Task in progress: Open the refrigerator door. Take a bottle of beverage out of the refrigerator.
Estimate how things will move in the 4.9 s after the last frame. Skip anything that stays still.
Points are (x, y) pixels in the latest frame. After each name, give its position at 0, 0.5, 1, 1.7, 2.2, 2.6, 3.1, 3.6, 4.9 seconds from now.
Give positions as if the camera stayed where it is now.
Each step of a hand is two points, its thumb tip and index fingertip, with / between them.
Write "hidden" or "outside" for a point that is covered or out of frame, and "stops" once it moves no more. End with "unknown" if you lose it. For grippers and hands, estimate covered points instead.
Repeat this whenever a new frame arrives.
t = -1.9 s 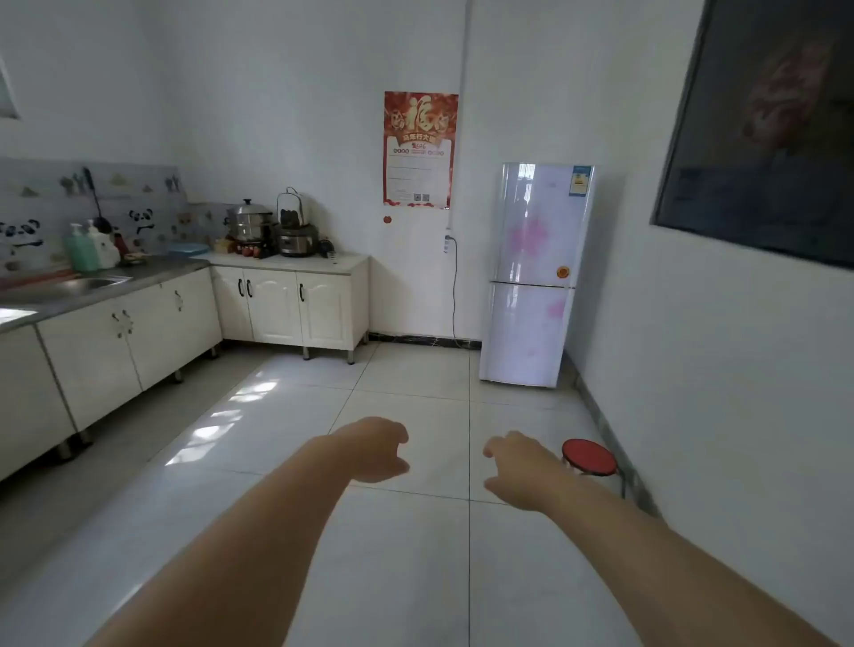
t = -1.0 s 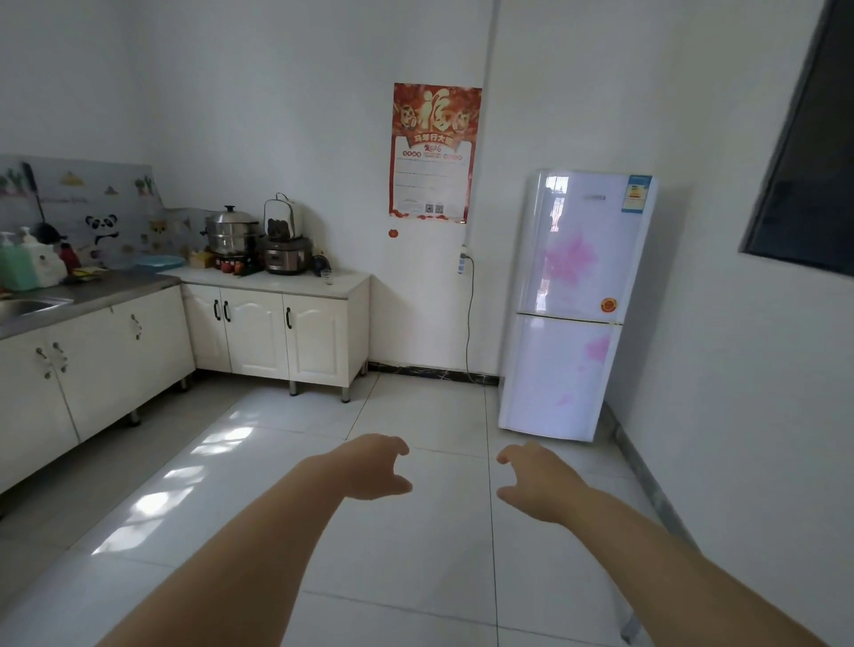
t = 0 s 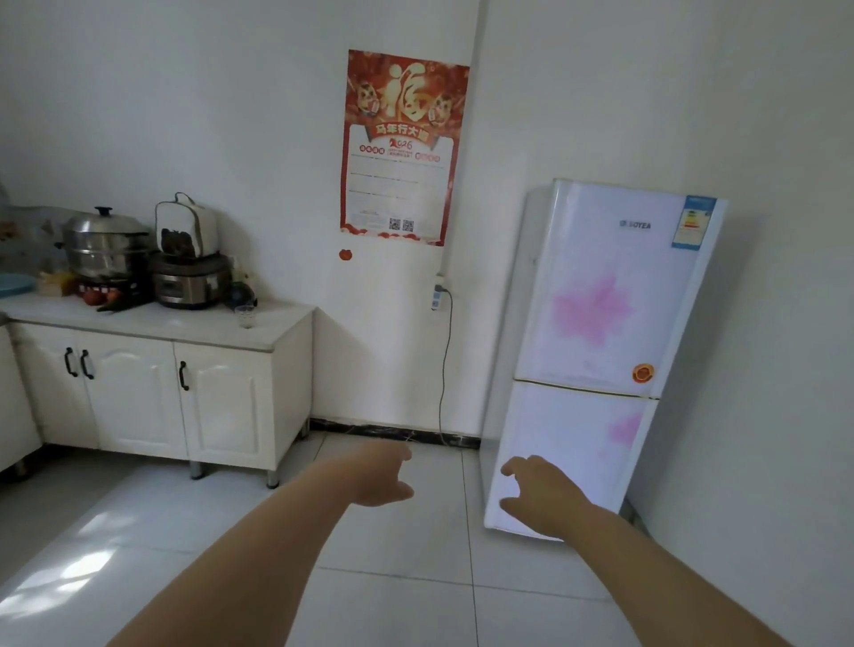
white upper refrigerator door with pink flower: (617, 292) (617, 292) (617, 292) (617, 292) (617, 292) (600, 299) (598, 301) (614, 310) (684, 306)
left hand: (415, 487)/(411, 447) (418, 377)/(415, 362) (439, 331)/(440, 322) (470, 291)/(478, 285) (523, 253)/(529, 238) (540, 245)/(549, 233) (542, 244)/(550, 232) (542, 255)/(547, 239) (628, 309)/(644, 293)
right hand: (501, 497)/(501, 465) (478, 382)/(480, 372) (481, 333)/(484, 326) (488, 294)/(496, 288) (532, 245)/(532, 232) (544, 239)/(549, 223) (550, 241)/(555, 222) (565, 267)/(573, 246) (632, 327)/(645, 304)

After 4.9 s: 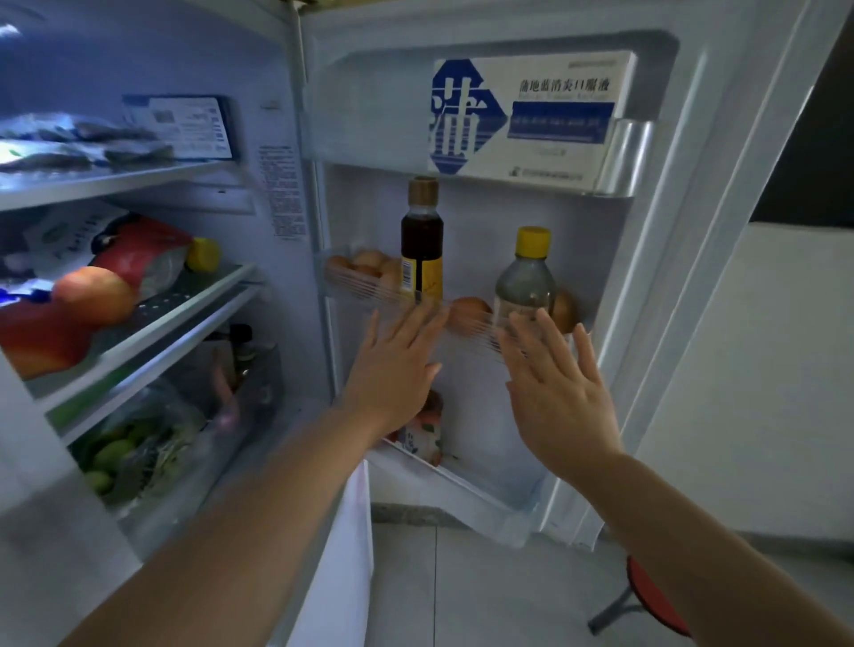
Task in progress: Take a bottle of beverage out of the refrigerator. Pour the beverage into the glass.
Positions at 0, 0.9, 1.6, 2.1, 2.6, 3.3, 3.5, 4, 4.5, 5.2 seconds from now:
plastic tea bottle with red label: (424, 427) (424, 427) (437, 403) (434, 388) (412, 439) outside hidden hidden hidden hidden
white bottle cap: hidden (441, 360) (440, 363) (430, 349) (396, 380) hidden hidden hidden hidden hidden
left hand: (440, 352)/(445, 295) (403, 448)/(406, 411) (402, 455)/(403, 409) (402, 443)/(398, 398) (357, 422)/(339, 388) unknown
right hand: (516, 391)/(509, 327) (458, 434)/(460, 391) (412, 406)/(443, 387) (412, 397)/(437, 367) (386, 459)/(398, 398) outside unknown

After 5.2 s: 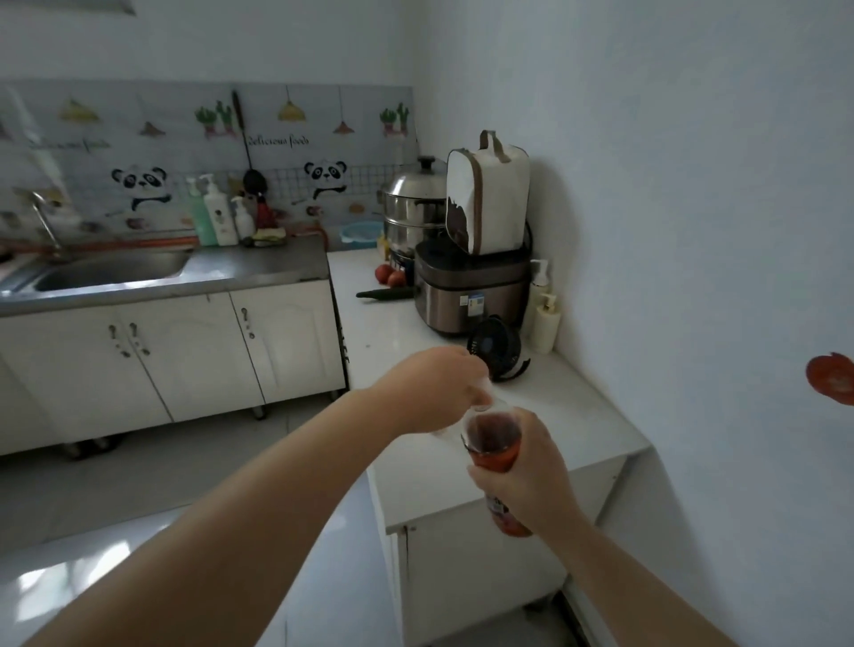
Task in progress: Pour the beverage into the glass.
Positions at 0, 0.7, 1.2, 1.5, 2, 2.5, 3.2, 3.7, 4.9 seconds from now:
plastic tea bottle with red label: (499, 464) (470, 388) (496, 390) (510, 392) (515, 390) (517, 385) (522, 386) (493, 376) (493, 343)
white bottle cap: (482, 387) (449, 320) (417, 336) (418, 364) (418, 369) (415, 372) (420, 371) (458, 334) (470, 285)
left hand: (482, 386)/(481, 377) (468, 318)/(440, 323) (435, 336)/(410, 340) (433, 358)/(414, 362) (431, 362)/(413, 363) (427, 365)/(410, 366) (432, 363)/(417, 366) (458, 325)/(449, 329) (475, 274)/(467, 284)
right hand: (467, 470)/(494, 415) (443, 395)/(463, 356) (478, 398)/(489, 360) (495, 407)/(498, 368) (500, 406)/(494, 373) (501, 401)/(491, 368) (506, 403)/(496, 370) (473, 384)/(475, 346) (471, 346)/(476, 311)

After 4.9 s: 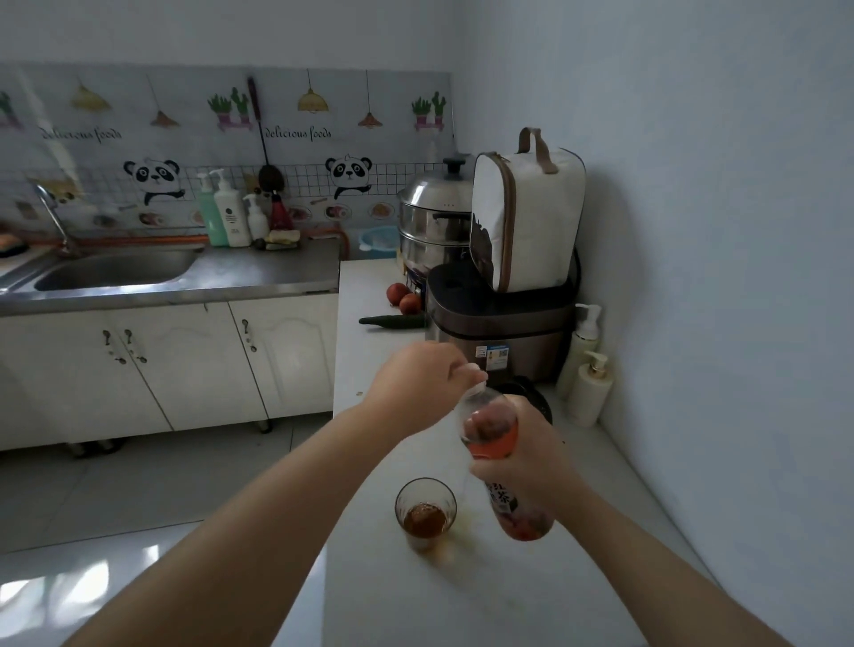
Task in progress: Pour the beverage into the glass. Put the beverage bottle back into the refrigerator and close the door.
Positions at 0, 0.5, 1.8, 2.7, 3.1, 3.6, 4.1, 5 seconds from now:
plastic tea bottle with red label: (503, 463) (507, 461) (644, 590) hidden hidden hidden hidden hidden
white bottle cap: (471, 375) (479, 376) (693, 496) hidden hidden hidden hidden hidden
left hand: (480, 361)/(469, 369) (491, 364)/(471, 369) (535, 469)/(553, 435) unknown
right hand: (467, 465)/(482, 404) (471, 466)/(484, 405) (593, 547)/(669, 525) unknown

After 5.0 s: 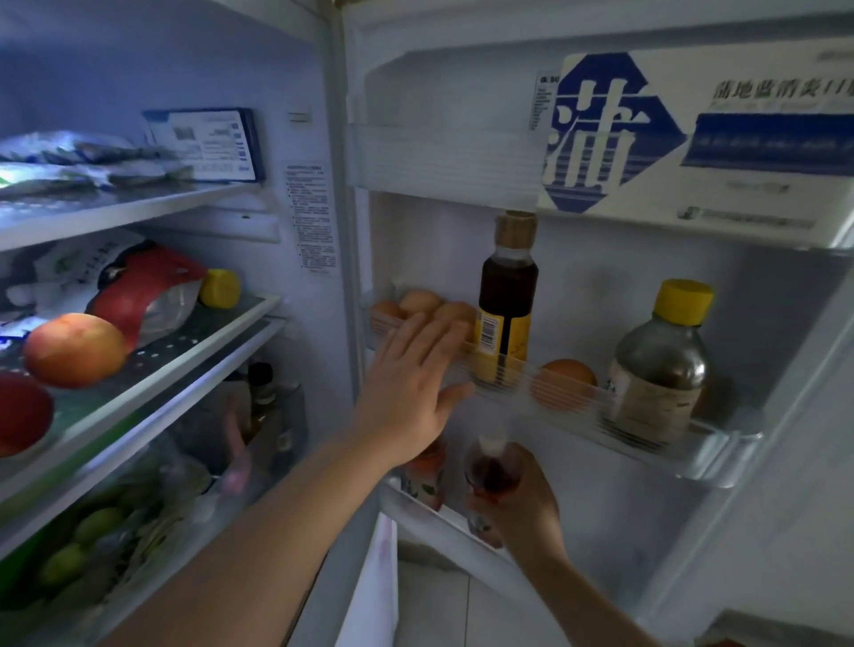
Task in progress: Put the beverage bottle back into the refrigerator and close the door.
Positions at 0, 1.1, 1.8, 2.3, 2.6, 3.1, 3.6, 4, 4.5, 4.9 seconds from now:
white upper refrigerator door with pink flower: (567, 347) (567, 347) (567, 347) (552, 408) outside outside outside outside outside outside
plastic tea bottle with red label: (490, 494) (451, 509) (451, 509) (451, 509) (451, 509) hidden hidden hidden hidden hidden
white bottle cap: (492, 442) hidden (460, 450) (460, 450) (460, 450) hidden hidden hidden hidden hidden
left hand: (471, 383)/(459, 331) (467, 394)/(462, 329) (458, 387)/(452, 309) (364, 430)/(359, 330) (179, 551)/(117, 387) unknown
right hand: (470, 499)/(493, 471) (469, 483)/(481, 434) (490, 454)/(522, 375) (382, 568)/(359, 476) unknown

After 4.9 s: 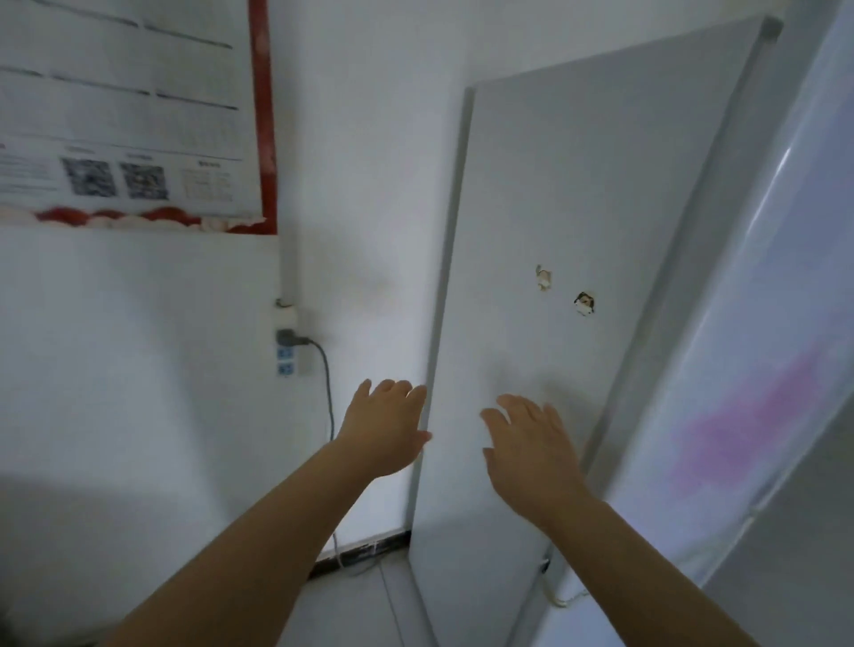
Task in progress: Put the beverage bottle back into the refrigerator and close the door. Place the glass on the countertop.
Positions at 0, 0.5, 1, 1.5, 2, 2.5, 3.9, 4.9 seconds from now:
left hand: (432, 426)/(423, 384) (129, 552)/(105, 504) outside outside outside outside unknown
right hand: (496, 476)/(493, 436) (236, 522)/(227, 488) outside outside outside outside unknown

